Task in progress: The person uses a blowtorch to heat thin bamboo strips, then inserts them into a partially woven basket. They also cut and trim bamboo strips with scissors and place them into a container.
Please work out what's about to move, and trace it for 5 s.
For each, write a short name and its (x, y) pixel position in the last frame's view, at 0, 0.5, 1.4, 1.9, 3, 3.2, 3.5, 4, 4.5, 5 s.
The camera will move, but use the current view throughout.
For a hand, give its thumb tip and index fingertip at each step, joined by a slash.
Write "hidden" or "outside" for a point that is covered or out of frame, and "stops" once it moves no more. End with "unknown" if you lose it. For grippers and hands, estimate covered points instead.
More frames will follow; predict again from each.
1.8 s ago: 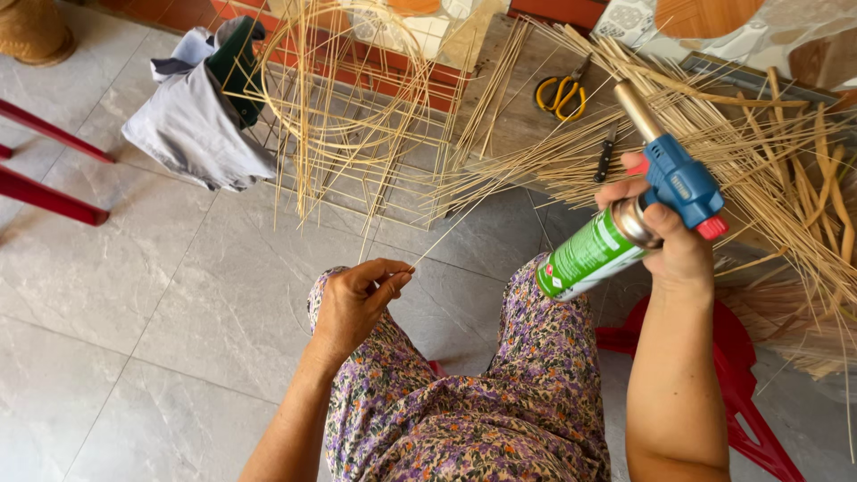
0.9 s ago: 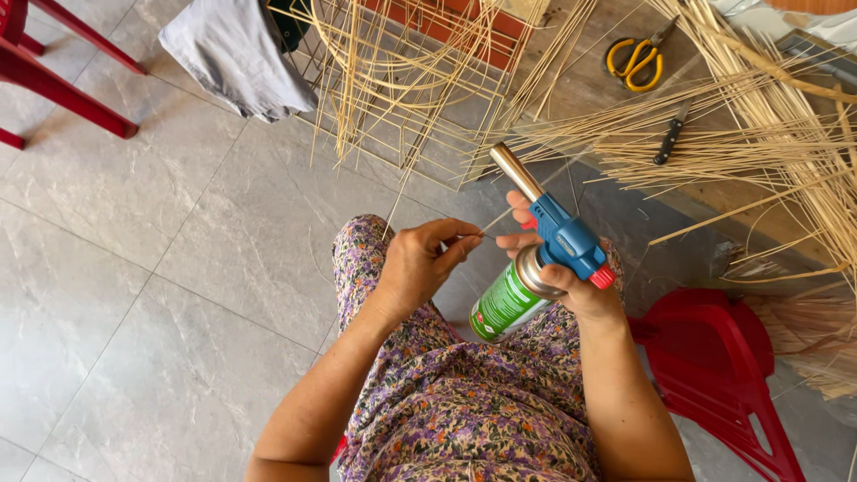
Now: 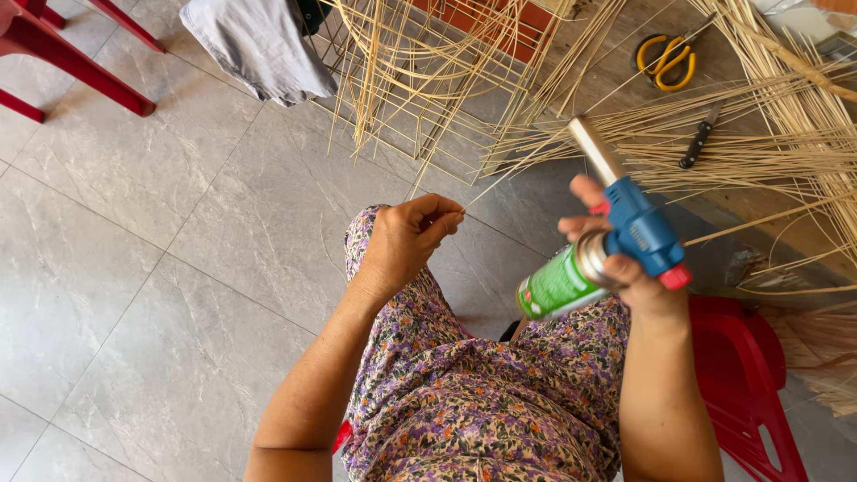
blue blowtorch on green gas canister: (597, 260) (544, 301) (573, 271) (561, 271) (559, 270) (559, 273) (560, 279) (585, 280) (708, 255) (788, 220)
thin bamboo strip: (587, 112) (575, 106) (453, 45) (370, 16) hidden hidden hidden hidden hidden hidden
thin bamboo strip: hidden hidden hidden hidden (384, 7) (383, 9) (385, 21) (489, 69) (593, 134) (605, 142)
left hand: (458, 217)/(458, 211) (459, 215)/(459, 206) (403, 159)/(405, 157) (363, 112)/(348, 111) (410, 117)/(403, 122) (408, 121)/(402, 126) (390, 142)/(384, 143) (410, 195)/(408, 189) (424, 232)/(429, 223) (432, 235)/(436, 226)
right hand: (614, 263)/(602, 181) (545, 313)/(527, 259) (586, 272)/(563, 217) (570, 270)/(549, 222) (566, 270)/(545, 222) (563, 271)/(544, 224) (566, 277)/(544, 227) (597, 283)/(576, 226) (735, 255)/(719, 187) (829, 209)/(816, 142)

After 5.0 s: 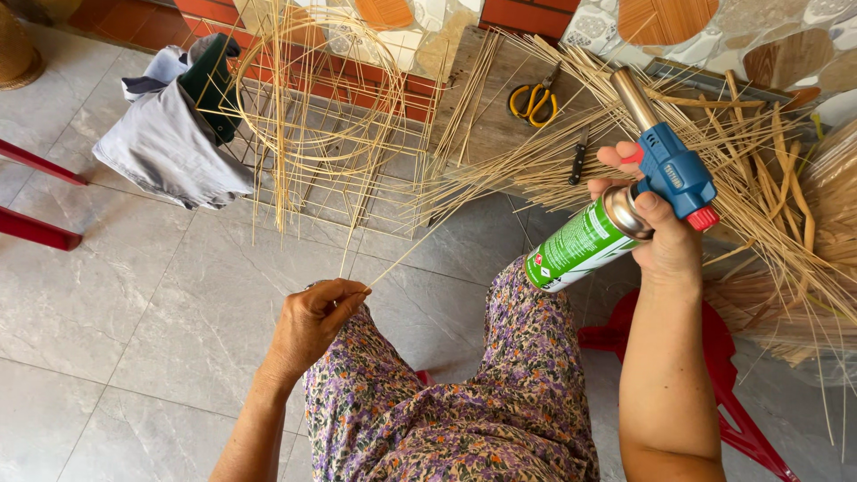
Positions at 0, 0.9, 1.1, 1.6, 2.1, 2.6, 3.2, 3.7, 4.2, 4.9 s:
blue blowtorch on green gas canister: (628, 214) (605, 236) (615, 224) (583, 255) (533, 299) (538, 294) (513, 314) (476, 308) (502, 268) (482, 335)
thin bamboo strip: (485, 183) (475, 184) (476, 184) (476, 184) (470, 187) (469, 180) (473, 167) (503, 173) (513, 197) (453, 161)
left hand: (359, 298)/(362, 289) (355, 298)/(358, 290) (356, 298)/(358, 290) (355, 296)/(360, 287) (361, 291)/(363, 284) (368, 284)/(369, 276) (389, 269)/(391, 261) (419, 294)/(422, 276) (411, 295)/(412, 283) (382, 270)/(383, 262)
right hand: (644, 200)/(628, 150) (618, 228)/(595, 180) (632, 212)/(607, 165) (597, 252)/(569, 201) (541, 302)/(507, 253) (554, 294)/(517, 245) (521, 317)/(487, 270) (477, 314)/(453, 261) (508, 267)/(487, 208) (482, 344)/(456, 295)

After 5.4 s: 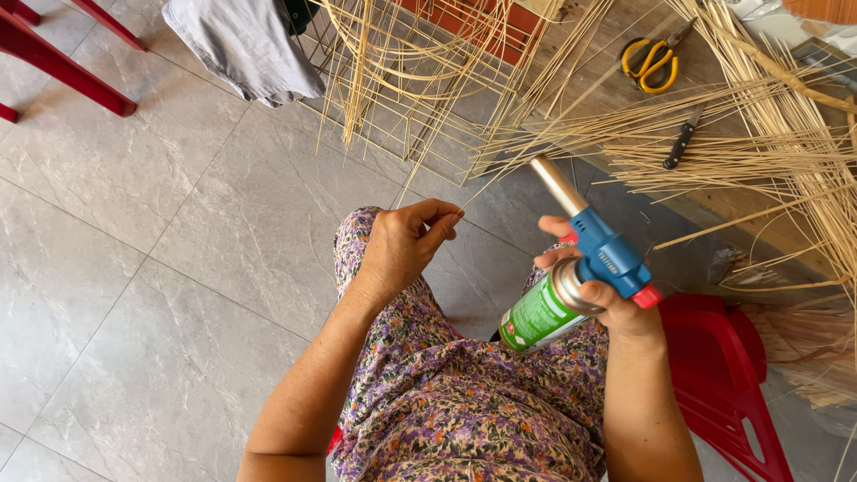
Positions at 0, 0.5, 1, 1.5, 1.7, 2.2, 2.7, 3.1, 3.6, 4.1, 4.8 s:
blue blowtorch on green gas canister: (577, 285) (587, 275) (665, 221) (781, 158) (806, 141) (659, 225) (579, 257) (578, 262) (574, 268) (566, 263) (566, 260)
thin bamboo strip: (569, 110) (579, 110) (589, 113) (595, 122) (595, 122) (479, 89) (365, 29) (363, 16) hidden hidden hidden
left hand: (456, 218)/(458, 211) (451, 219)/(454, 212) (447, 225)/(450, 217) (442, 225)/(446, 219) (441, 225)/(446, 218) (414, 202)/(417, 198) (348, 134)/(351, 137) (365, 124)/(356, 118) (394, 111)/(382, 113) (402, 96)/(392, 95) (384, 133)/(380, 136)
right hand: (589, 290)/(565, 223) (601, 278)/(577, 213) (689, 216)/(670, 152) (827, 140)/(808, 86) outside/(835, 70) (685, 217)/(659, 159) (593, 250)/(570, 205) (591, 252)/(568, 210) (584, 260)/(563, 217) (578, 254)/(556, 212) (577, 255)/(555, 212)

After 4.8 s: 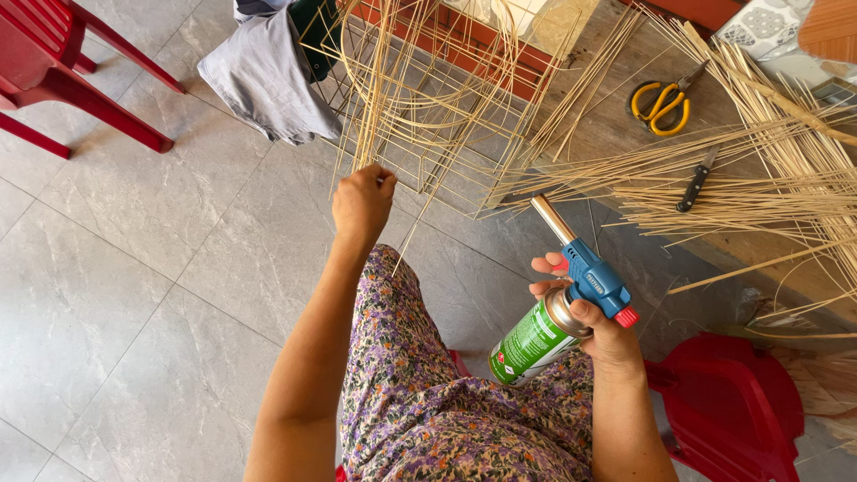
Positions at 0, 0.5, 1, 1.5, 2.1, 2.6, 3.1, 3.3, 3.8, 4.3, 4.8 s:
blue blowtorch on green gas canister: (568, 309) (556, 341) (539, 378) (574, 361) (630, 328) (645, 315) (578, 306) (530, 322) (559, 349) (592, 338) (665, 304)
thin bamboo strip: (386, 74) (485, 110) (528, 131) (576, 153) (603, 163) (609, 169) (640, 221) (618, 194) (561, 161) (562, 184) (584, 187)
left hand: (393, 176)/(390, 178) (434, 240)/(443, 221) (458, 262)/(465, 249) (458, 273)/(460, 257) (455, 275)/(458, 260) (456, 278)/(459, 264) (442, 281)/(439, 256) (477, 295)/(484, 266) (439, 260)/(451, 246) (443, 264)/(455, 251) (447, 269)/(458, 255)
right hand: (577, 306)/(557, 258) (564, 346)/(537, 285) (547, 395)/(516, 323) (583, 377)/(556, 300) (650, 338)/(627, 255) (673, 326)/(650, 229) (581, 311)/(577, 236) (527, 332)/(518, 256) (562, 362)/(543, 294) (600, 350)/(582, 271) (686, 308)/(671, 228)

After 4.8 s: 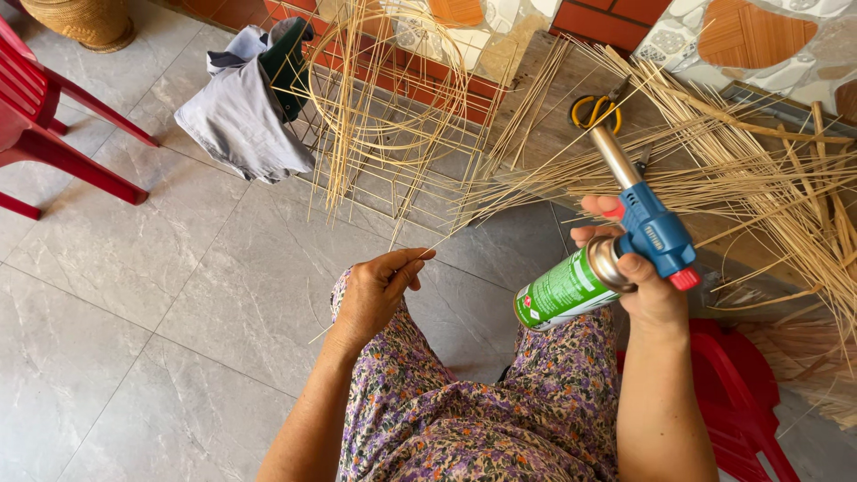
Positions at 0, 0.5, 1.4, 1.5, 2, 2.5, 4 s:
blue blowtorch on green gas canister: (611, 264) (664, 230) (550, 301) (552, 293) (523, 301) (527, 297) (525, 311)
thin bamboo strip: (532, 177) (532, 177) (494, 170) (485, 179) (348, 85) hidden hidden
left hand: (422, 264)/(431, 251) (420, 264)/(429, 251) (413, 257)/(425, 248) (414, 258)/(425, 249) (346, 150)/(349, 148) (374, 126)/(369, 118) (395, 199)/(389, 201)
right hand: (625, 261)/(607, 201) (689, 222)/(671, 168) (555, 301)/(531, 254) (561, 288)/(538, 243) (528, 294)/(504, 256) (528, 291)/(508, 256) (527, 306)/(504, 266)

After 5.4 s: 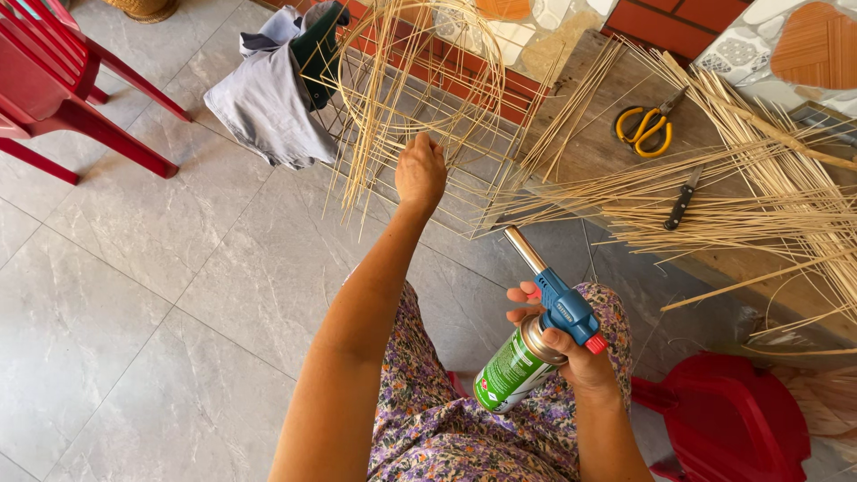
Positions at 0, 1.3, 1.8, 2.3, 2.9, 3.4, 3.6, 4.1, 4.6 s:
blue blowtorch on green gas canister: (546, 339) (549, 373) (619, 348) (708, 315) (770, 276) (612, 347) (578, 361) (556, 313) (580, 306)
thin bamboo strip: (451, 80) (585, 149) (604, 168) (639, 171) (627, 170) (622, 162) (588, 164) (613, 200) (587, 193)
left hand: (439, 147)/(432, 150) (439, 274)/(439, 272) (439, 284)/(439, 282) (439, 292)/(441, 291) (435, 290)/(436, 286) (435, 285)/(433, 280) (436, 284)/(438, 275) (466, 302)/(469, 289) (449, 291)/(449, 282)
right hand: (546, 334)/(529, 287) (556, 385)/(532, 313) (633, 356)/(614, 280) (735, 316)/(717, 239) (808, 267)/(786, 204) (622, 354)/(597, 281) (582, 368)/(562, 303) (563, 315)/(554, 240) (587, 311)/(579, 226)

